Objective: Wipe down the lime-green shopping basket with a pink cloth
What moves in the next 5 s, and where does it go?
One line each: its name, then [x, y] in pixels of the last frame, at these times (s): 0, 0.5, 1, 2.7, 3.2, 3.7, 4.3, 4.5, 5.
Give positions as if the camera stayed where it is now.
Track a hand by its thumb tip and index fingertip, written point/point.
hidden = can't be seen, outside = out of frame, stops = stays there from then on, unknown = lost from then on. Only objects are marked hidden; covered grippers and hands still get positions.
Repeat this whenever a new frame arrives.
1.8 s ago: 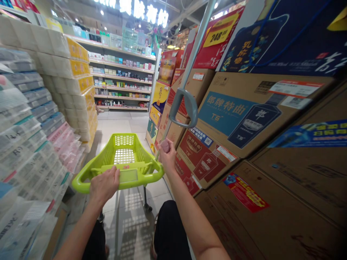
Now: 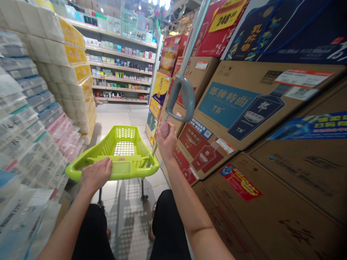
pink cloth: [164, 130] [163, 136] [164, 132] hidden [183, 93] [167, 121] [156, 140] [171, 117] [171, 130]
left hand: [111, 161]/[108, 167] [113, 161]/[110, 168] [114, 162]/[112, 168] [125, 162]/[122, 165] [125, 162]/[121, 166] [125, 163]/[122, 166] [123, 164]/[119, 167] stops
right hand: [159, 129]/[164, 125] [157, 136]/[163, 133] [161, 137]/[161, 130] unknown

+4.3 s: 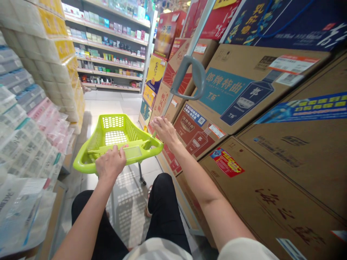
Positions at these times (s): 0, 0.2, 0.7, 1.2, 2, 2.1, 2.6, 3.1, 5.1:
lime-green shopping basket cart: [115, 144] [117, 143] [117, 144] [115, 144] [117, 141] [117, 140] [118, 139] [120, 136] [121, 138]
pink cloth: [154, 125] [170, 101] [169, 115] [155, 133] [151, 133] [150, 132] [153, 130] [154, 121] hidden
left hand: [121, 149]/[117, 153] [121, 149]/[117, 153] [120, 149]/[116, 154] [114, 149]/[110, 155] [108, 143]/[103, 148] [109, 143]/[104, 148] [110, 143]/[106, 147] [110, 142]/[106, 148] [113, 144]/[108, 150]
right hand: [159, 124]/[153, 118] [167, 114]/[161, 105] [166, 117]/[171, 110] [152, 136]/[152, 136] [148, 134]/[150, 133] [148, 134]/[150, 133] [148, 130]/[153, 126] [149, 122]/[150, 122] unknown

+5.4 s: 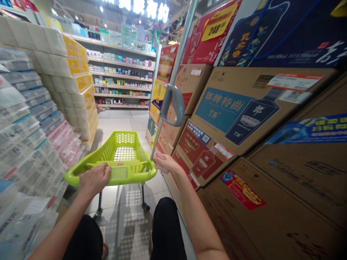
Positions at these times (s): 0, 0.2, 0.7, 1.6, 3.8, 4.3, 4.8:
lime-green shopping basket cart: [119, 160] [118, 160] [118, 160] [117, 160] [122, 157] [126, 153] [123, 156]
pink cloth: [158, 157] [155, 159] [152, 168] [145, 167] hidden [141, 171] [148, 164]
left hand: [109, 167]/[106, 172] [109, 166]/[106, 172] [110, 166]/[107, 172] [112, 164]/[110, 170] [130, 163]/[124, 161] [128, 170]/[129, 158] [140, 175]/[136, 171]
right hand: [153, 157]/[156, 162] [152, 160]/[153, 165] [151, 166]/[150, 169] [143, 167]/[144, 164] unknown

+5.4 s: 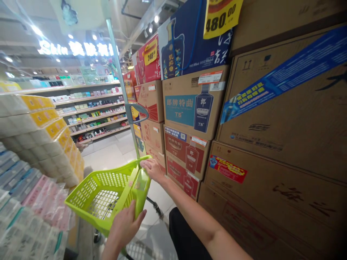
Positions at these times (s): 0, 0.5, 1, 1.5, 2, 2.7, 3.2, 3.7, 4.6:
lime-green shopping basket cart: [108, 195] [106, 205] [105, 210] [103, 214] [99, 220] [83, 240] [74, 248] [77, 245] [76, 245]
pink cloth: [144, 165] [145, 166] [143, 167] [141, 168] [139, 169] [130, 175] [126, 196] [126, 197] [139, 202]
left hand: [143, 210]/[135, 202] [148, 229]/[140, 224] [152, 226]/[141, 228] [162, 212]/[150, 220] [161, 207]/[150, 215] [155, 206]/[145, 215] [151, 208]/[142, 217] [151, 210]/[141, 216] [136, 219]/[128, 213]

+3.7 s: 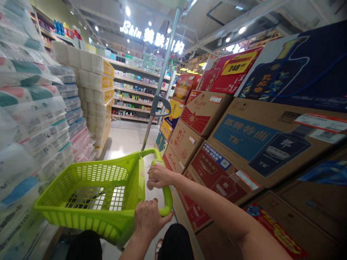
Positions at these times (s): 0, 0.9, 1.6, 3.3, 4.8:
pink cloth: [150, 183] [162, 195] [156, 194] [146, 170] hidden
left hand: [173, 211]/[156, 208] [151, 207]/[145, 197] [137, 208]/[137, 200] [140, 217]/[139, 211] [146, 210]/[143, 207]
right hand: [152, 186]/[157, 189] [160, 191]/[159, 197] [156, 206]/[156, 193] [148, 182]/[142, 170] unknown

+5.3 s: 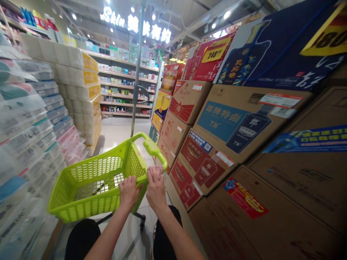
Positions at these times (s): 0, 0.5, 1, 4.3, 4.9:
lime-green shopping basket cart: [102, 184] [103, 181] [105, 180] [115, 167] [116, 167]
pink cloth: [155, 172] [143, 172] [142, 172] [148, 175] [147, 170]
left hand: [140, 184]/[136, 181] [134, 186]/[137, 177] [123, 185]/[120, 188] [133, 172]/[130, 176] [134, 173]/[132, 176]
right hand: [151, 184]/[148, 170] [141, 180]/[139, 170] [142, 181]/[138, 169] [144, 173]/[151, 166] [143, 175]/[146, 167]

